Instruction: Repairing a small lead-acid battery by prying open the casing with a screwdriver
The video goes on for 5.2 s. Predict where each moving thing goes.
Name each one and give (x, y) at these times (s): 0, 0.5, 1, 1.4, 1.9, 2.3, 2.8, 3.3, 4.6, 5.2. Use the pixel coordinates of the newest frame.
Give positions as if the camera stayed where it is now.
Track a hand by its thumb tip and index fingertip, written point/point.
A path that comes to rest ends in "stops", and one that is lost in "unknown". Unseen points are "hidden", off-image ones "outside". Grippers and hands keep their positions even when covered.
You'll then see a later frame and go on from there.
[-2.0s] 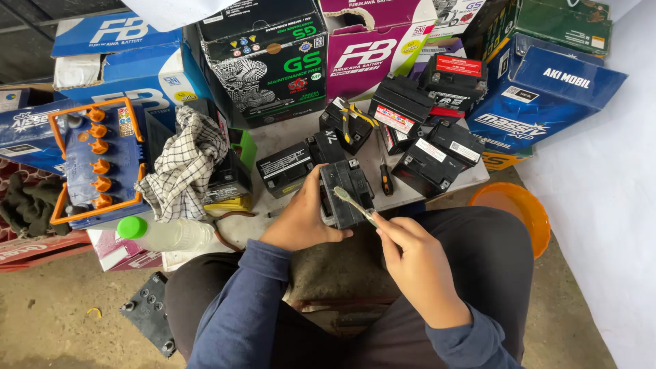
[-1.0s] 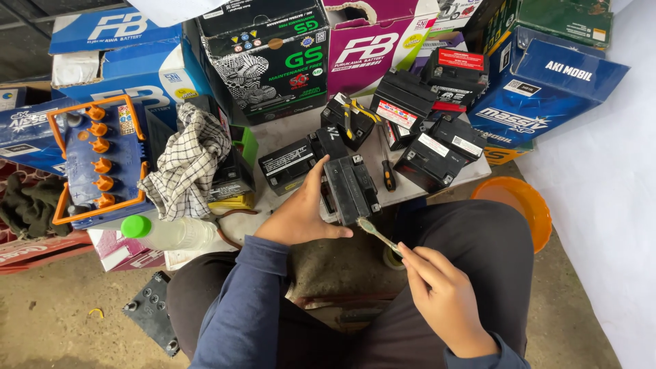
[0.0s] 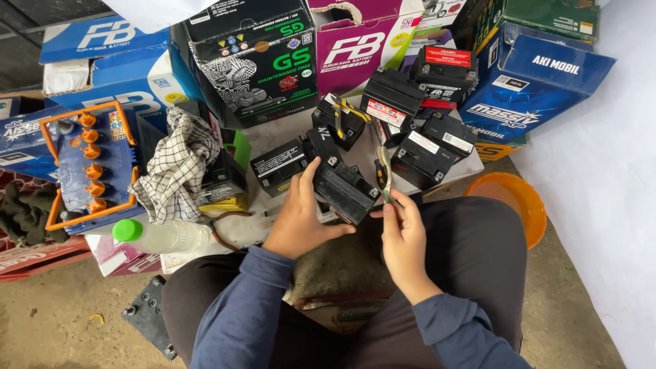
small black lead-acid battery: (345, 193) (340, 187) (336, 182) (338, 180) (338, 182) (339, 182) (335, 176) (332, 171) stops
old toothbrush: (387, 184) (390, 175) (355, 206) (346, 220) (375, 206) (396, 202) (367, 193) (344, 200) (330, 202) (364, 194)
battery cell cover strip: (343, 194) (339, 186) (336, 177) (338, 175) (339, 178) (339, 178) (327, 152) (323, 149) stops
left hand: (352, 233)/(314, 154) (341, 213)/(328, 144) (333, 205)/(310, 150) (342, 207)/(314, 168) (332, 216)/(315, 159) (334, 217)/(314, 152) (323, 187)/(308, 143) (333, 205)/(301, 139) (330, 206)/(302, 140) (323, 189)/(305, 144)
right hand: (388, 210)/(388, 195) (385, 196)/(390, 181) (367, 226)/(364, 208) (358, 243)/(355, 224) (384, 225)/(381, 212) (401, 221)/(402, 207) (372, 211)/(371, 199) (350, 212)/(348, 201) (343, 214)/(335, 202) (371, 212)/(368, 196)

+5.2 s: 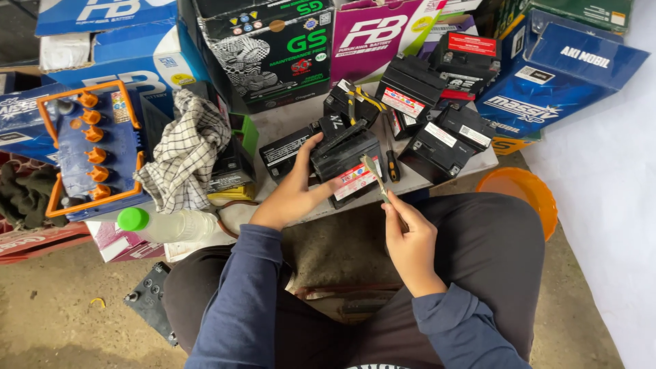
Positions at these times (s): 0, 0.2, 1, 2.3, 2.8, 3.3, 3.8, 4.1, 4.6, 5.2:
small black lead-acid battery: (346, 165) (346, 163) (345, 163) (359, 176) stops
old toothbrush: (382, 188) (364, 220) (387, 203) (391, 205) (388, 209) (383, 212) (377, 195) (361, 195) (346, 199) (379, 173)
battery cell cover strip: (339, 140) (336, 137) (337, 139) (360, 173) (362, 173) (360, 173) stops
left hand: (341, 181)/(322, 132) (334, 174)/(318, 132) (335, 175)/(317, 135) (347, 208)/(344, 140) (347, 207)/(349, 144) (343, 205)/(350, 149) (340, 206)/(339, 138) (342, 207)/(330, 133) (346, 207)/(336, 149) (343, 208)/(334, 151)
right hand: (389, 207)/(387, 190) (370, 233)/(369, 217) (390, 223)/(393, 207) (395, 217)/(391, 203) (390, 220)/(387, 207) (385, 224)/(383, 211) (391, 217)/(387, 198) (377, 220)/(370, 197) (365, 225)/(355, 203) (393, 194)/(385, 177)

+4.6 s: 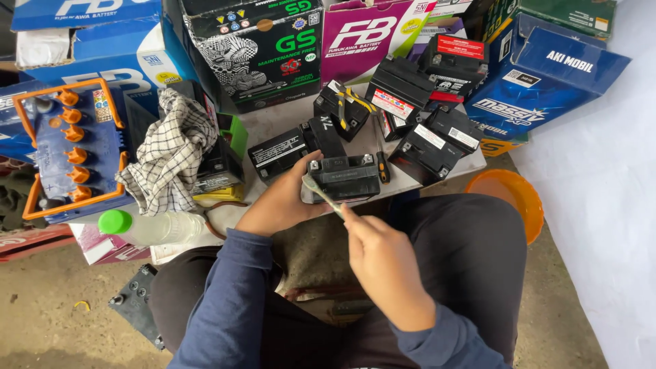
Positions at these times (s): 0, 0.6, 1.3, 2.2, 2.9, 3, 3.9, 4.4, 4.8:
old toothbrush: (332, 203) (355, 179) (312, 186) (307, 206) (390, 220) (405, 218) (426, 189) (413, 185) (396, 176)
left hand: (332, 211)/(323, 152) (329, 211)/(321, 154) (331, 210)/(318, 156) (329, 211)/(322, 163) (329, 212)/(319, 154) (335, 213)/(316, 146) (346, 179)/(351, 157) (350, 179)/(355, 164) (351, 178)/(353, 164)
right hand: (351, 229)/(341, 206) (378, 198)/(371, 180) (350, 210)/(341, 185) (352, 222)/(346, 199) (414, 235)/(409, 216) (419, 234)/(417, 215) (427, 219)/(426, 203) (411, 206)/(413, 197) (378, 173)/(380, 157)

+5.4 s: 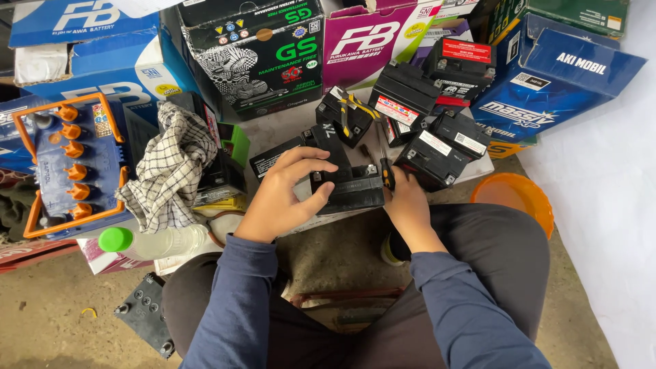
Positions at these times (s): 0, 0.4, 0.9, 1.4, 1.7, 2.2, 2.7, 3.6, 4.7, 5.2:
black and orange screwdriver: (384, 160) (421, 157) (446, 202) (430, 212) (433, 218) (405, 230) (403, 224) (403, 201) (402, 224) (398, 232)
left hand: (330, 183)/(336, 169) (312, 171)/(322, 160) (335, 219)/(333, 159) (340, 219)/(330, 161) (338, 224)/(327, 158) (337, 223)/(334, 164) stops
right hand: (388, 188)/(395, 168) (433, 174)/(439, 157) (519, 209)/(508, 198) (473, 227)/(478, 208) (474, 222)/(473, 210) (433, 245)/(445, 236) (433, 238)/(432, 231) (433, 208)/(440, 200) (433, 236)/(437, 230) (428, 246)/(425, 241)

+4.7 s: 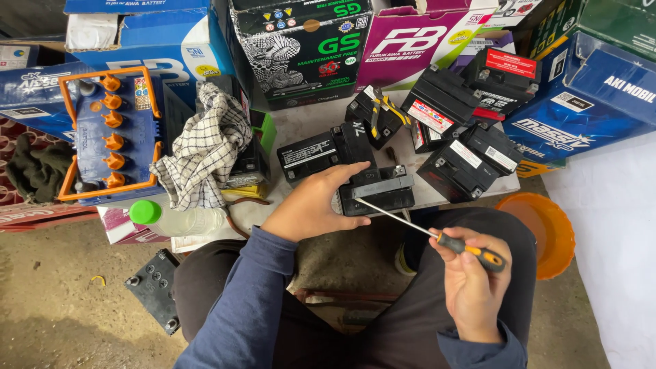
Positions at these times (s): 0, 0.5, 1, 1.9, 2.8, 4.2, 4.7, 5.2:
left hand: (366, 224)/(369, 164) (365, 224)/(369, 164) (365, 226)/(368, 165) (365, 226)/(370, 167) (365, 229)/(357, 142) (365, 230)/(357, 143) (367, 229)/(357, 145) (364, 227)/(361, 153)
right hand: (464, 251)/(469, 246) (459, 261)/(456, 255) (444, 270)/(437, 242) (438, 250)/(424, 227) (432, 252)/(418, 229) (433, 253)/(418, 229) (427, 252)/(413, 230) (426, 252)/(413, 232)

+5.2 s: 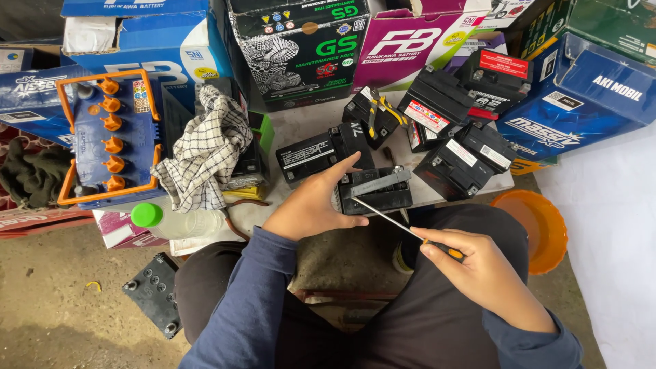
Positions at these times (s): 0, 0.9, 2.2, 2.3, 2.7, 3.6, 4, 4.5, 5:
left hand: (363, 226)/(358, 153) (364, 228)/(353, 144) (367, 226)/(355, 143) (366, 227)/(354, 144) (366, 226)/(354, 144) (369, 194)/(375, 179) (367, 195)/(370, 176) (364, 193)/(371, 177) (363, 193)/(364, 178)

